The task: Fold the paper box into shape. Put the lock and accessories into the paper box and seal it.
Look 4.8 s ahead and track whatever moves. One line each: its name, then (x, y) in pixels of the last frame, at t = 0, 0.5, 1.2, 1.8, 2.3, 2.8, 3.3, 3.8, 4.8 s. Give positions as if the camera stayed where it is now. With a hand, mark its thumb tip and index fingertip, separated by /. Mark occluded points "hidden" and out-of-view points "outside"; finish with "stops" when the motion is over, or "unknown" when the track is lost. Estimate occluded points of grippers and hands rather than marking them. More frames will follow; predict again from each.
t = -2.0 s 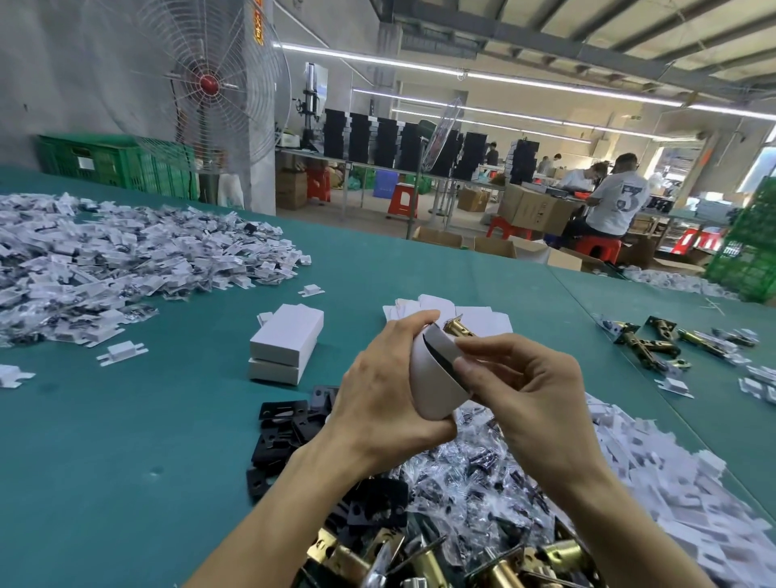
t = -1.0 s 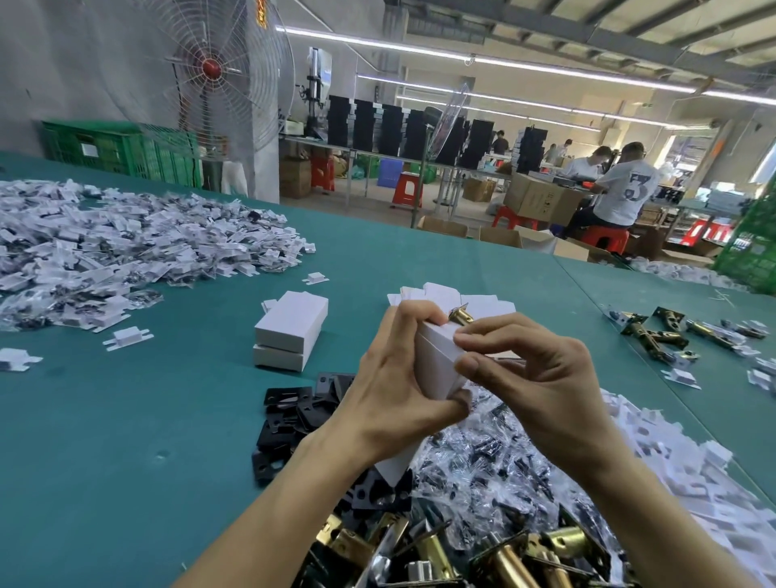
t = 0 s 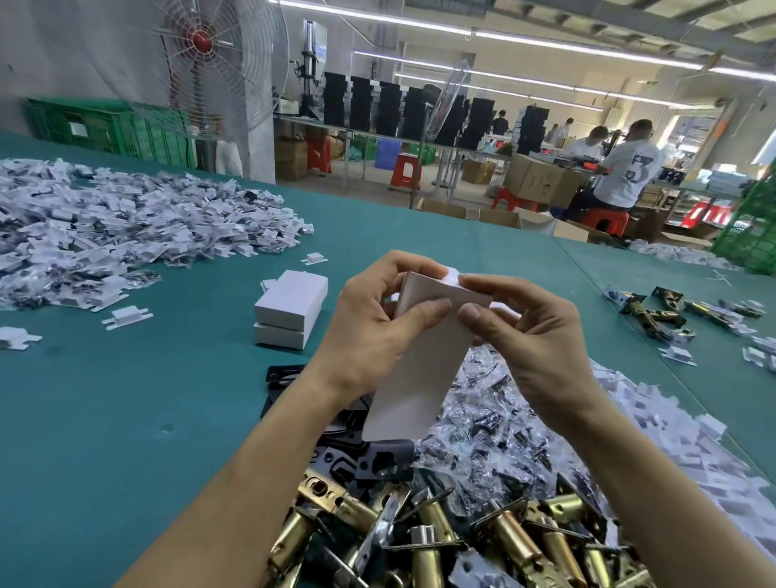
white paper box: (422, 358) (440, 279) (338, 252) (348, 258) (396, 310) (409, 344) (420, 326) (416, 319) (432, 317)
brass door latch: (337, 500) (337, 500) (332, 514) (394, 426) (476, 253) (447, 263) (429, 272) hidden hidden
left hand: (450, 301)/(444, 275) (408, 249)/(381, 239) (393, 290)/(308, 230) (388, 294)/(333, 263) (429, 353)/(414, 295) (427, 377)/(436, 332) (432, 358)/(433, 322) (432, 350)/(428, 328) (466, 354)/(451, 324)
right hand: (464, 315)/(461, 284) (458, 293)/(475, 249) (307, 486)/(318, 457) (380, 378)/(377, 373) (508, 225)/(521, 200) (463, 239)/(458, 189) (429, 274)/(422, 250) (433, 273)/(430, 266) (616, 380)/(602, 363)

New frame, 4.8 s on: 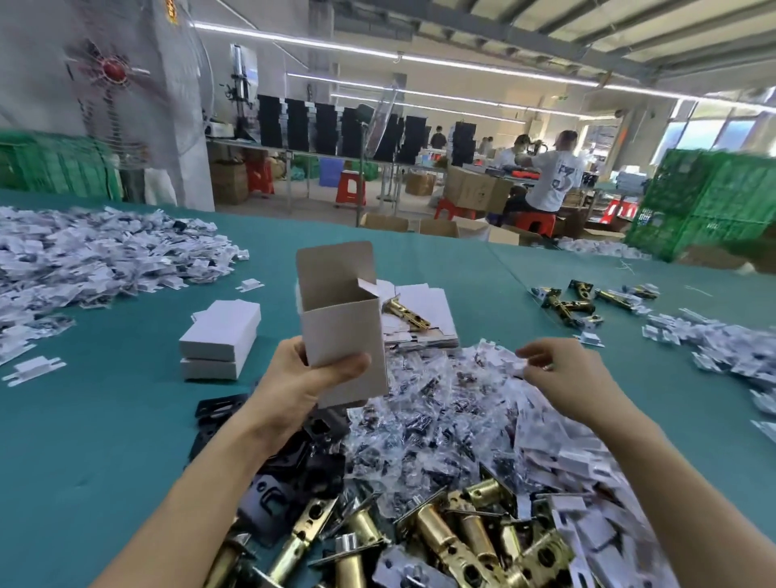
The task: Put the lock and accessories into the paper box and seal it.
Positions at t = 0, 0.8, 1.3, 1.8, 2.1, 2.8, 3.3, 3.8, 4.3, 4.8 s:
white paper box: (343, 333) (351, 336) (351, 324) (350, 318) (344, 320) (357, 324) (305, 289) (301, 291) (329, 313) (334, 327)
small white cardboard insert: hidden (516, 360) (352, 309) (384, 281) (361, 295) hidden hidden hidden hidden hidden
black strike plate: hidden hidden hidden hidden hidden hidden (322, 424) (321, 405) (326, 289) hidden
left hand: (372, 364)/(366, 338) (373, 370)/(371, 346) (372, 358)/(359, 351) (366, 349)/(353, 354) (363, 344)/(350, 347) (368, 352)/(357, 344) (330, 324)/(308, 313) (327, 327)/(306, 314) (348, 352)/(334, 331) (364, 360)/(349, 338)
right hand: (525, 369)/(515, 355) (520, 360)/(508, 353) (381, 293)/(373, 294) (403, 273)/(404, 276) (376, 276)/(375, 274) (392, 306)/(370, 312) (338, 405)/(338, 408) (317, 414)/(326, 414) (356, 287)/(335, 274) (329, 298)/(323, 302)

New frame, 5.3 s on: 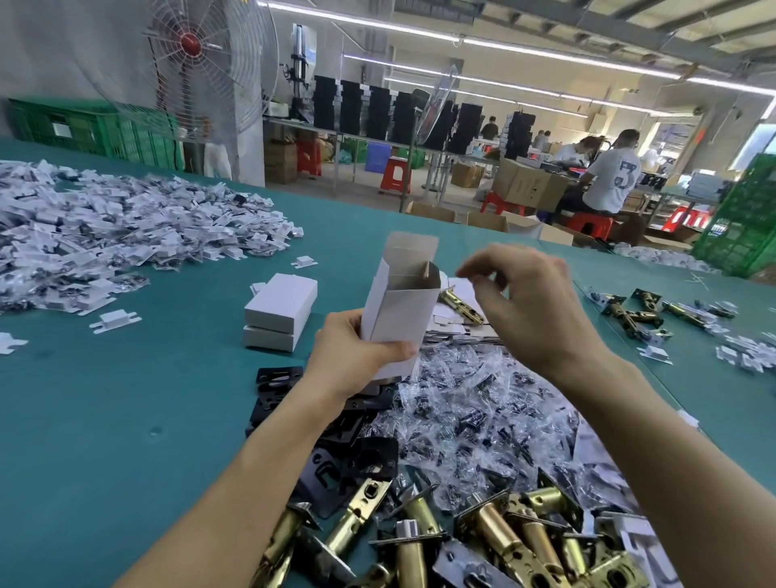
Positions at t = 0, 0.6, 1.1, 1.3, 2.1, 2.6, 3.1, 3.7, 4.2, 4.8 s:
white paper box: (399, 309) (405, 319) (419, 326) (424, 329) (436, 344) (450, 382) (448, 394) (445, 399) stops
small clear bag of screws: hidden (497, 387) (444, 284) (419, 295) hidden hidden hidden hidden hidden hidden
left hand: (421, 349)/(404, 327) (422, 357)/(406, 333) (436, 375)/(430, 350) (441, 376)/(437, 348) (447, 387)/(448, 356) (453, 373)/(436, 332) (453, 378)/(443, 374) (455, 375)/(430, 344) (437, 356)/(443, 347) (446, 383)/(447, 362)
right hand: (479, 275)/(454, 270) (482, 394)/(488, 376) (445, 291)/(454, 276) (428, 306)/(434, 299) (467, 338)/(460, 306) (478, 372)/(470, 366) (478, 362)/(477, 333) (468, 366)/(467, 347) (473, 371)/(472, 356) (465, 395)/(460, 369)

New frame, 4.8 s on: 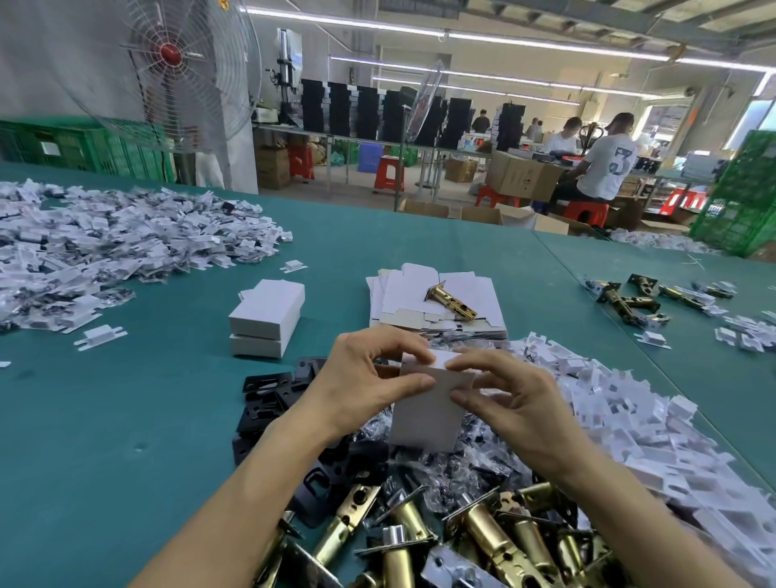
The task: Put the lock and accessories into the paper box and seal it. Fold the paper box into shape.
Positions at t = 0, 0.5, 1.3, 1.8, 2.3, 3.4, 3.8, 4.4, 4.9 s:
white paper box: (429, 404) (426, 316) (265, 287) stops
white paper box: hidden hidden hidden hidden (406, 291) (403, 261) (437, 261) (429, 310) (411, 341)
brass door latch: (451, 302) (451, 302) (451, 302) (446, 296) (448, 299) (441, 297) (440, 296) (436, 295) (430, 293)
left hand: (432, 382)/(432, 361) (406, 307)/(394, 298) (256, 285)/(236, 289) (290, 314)/(225, 292) (399, 312)/(398, 301) (381, 282)/(384, 290) (352, 261)/(356, 276) (423, 331)/(375, 272) (431, 394)/(408, 264)
right hand: (453, 393)/(445, 367) (464, 315)/(465, 294) (418, 346)/(414, 337) (466, 320)/(453, 316) (458, 312)/(455, 306) (453, 303)/(441, 292) (461, 305)/(447, 296) (470, 299)/(459, 306) (433, 341)/(430, 335)

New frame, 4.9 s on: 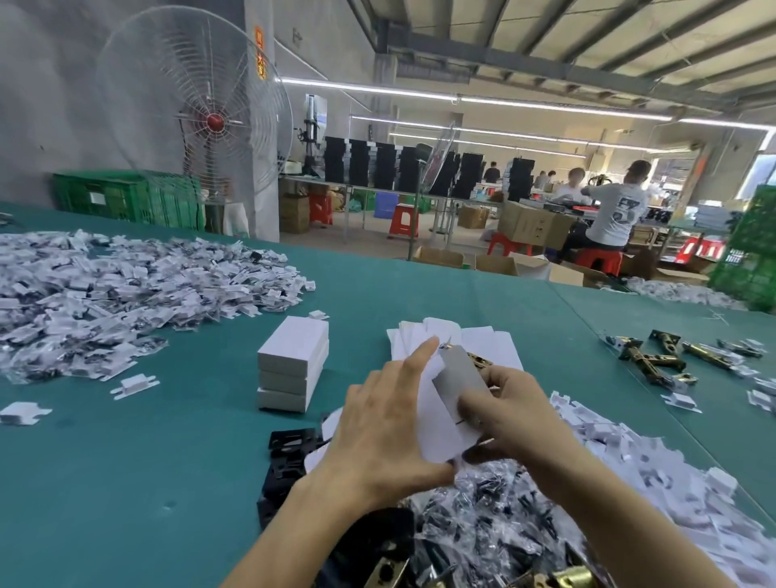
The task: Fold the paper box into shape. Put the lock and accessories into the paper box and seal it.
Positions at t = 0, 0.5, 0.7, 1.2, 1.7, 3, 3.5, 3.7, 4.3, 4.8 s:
white paper box: (439, 406) (423, 378) (434, 377) (426, 395) (435, 403) (426, 416) (411, 451) (433, 413) (341, 338) (314, 298)
brass door latch: hidden hidden hidden hidden hidden hidden hidden hidden (278, 585) (276, 556)
left hand: (460, 463)/(437, 333) (454, 422)/(417, 370) (459, 421)/(419, 380) (453, 436)/(420, 345) (455, 444)/(440, 345) (473, 432)/(429, 375) (451, 396)/(441, 369) (452, 386)/(446, 351) (383, 336)/(350, 318) (342, 321)/(311, 282)
right hand: (459, 406)/(456, 400) (452, 392)/(450, 374) (430, 414)/(414, 398) (462, 384)/(454, 380) (448, 402)/(451, 384) (430, 424)/(422, 383) (459, 409)/(451, 388) (458, 411)/(462, 356) (384, 439)/(380, 394) (282, 559)/(247, 546)

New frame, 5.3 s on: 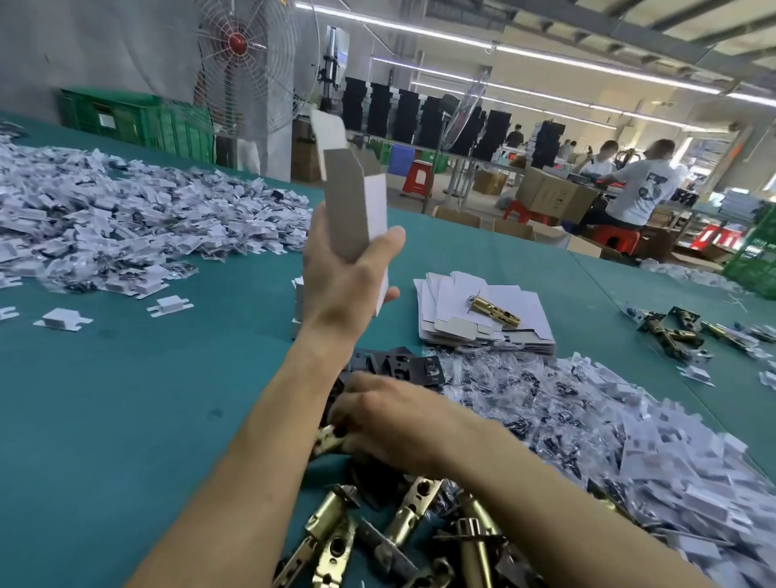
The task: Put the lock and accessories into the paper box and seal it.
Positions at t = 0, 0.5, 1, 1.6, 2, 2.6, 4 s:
white paper box: (356, 209) (430, 298) (455, 341) (453, 319) (460, 276) (490, 309) (494, 318)
brass door latch: (326, 441) (518, 321) (508, 280) hidden hidden (495, 301) (514, 322)
small white cardboard insert: hidden hidden hidden hidden hidden (645, 419) (547, 294)
left hand: (397, 230)/(365, 202) (448, 331)/(442, 309) (462, 372)/(468, 346) (470, 366)/(472, 324) (501, 333)/(496, 298) (515, 367)/(510, 347) (504, 358)/(494, 344)
right hand: (341, 436)/(324, 415) (536, 333)/(532, 299) (509, 278)/(507, 246) (504, 259)/(496, 260) (609, 399)/(587, 396) (651, 415)/(631, 414) (550, 297)/(533, 310)

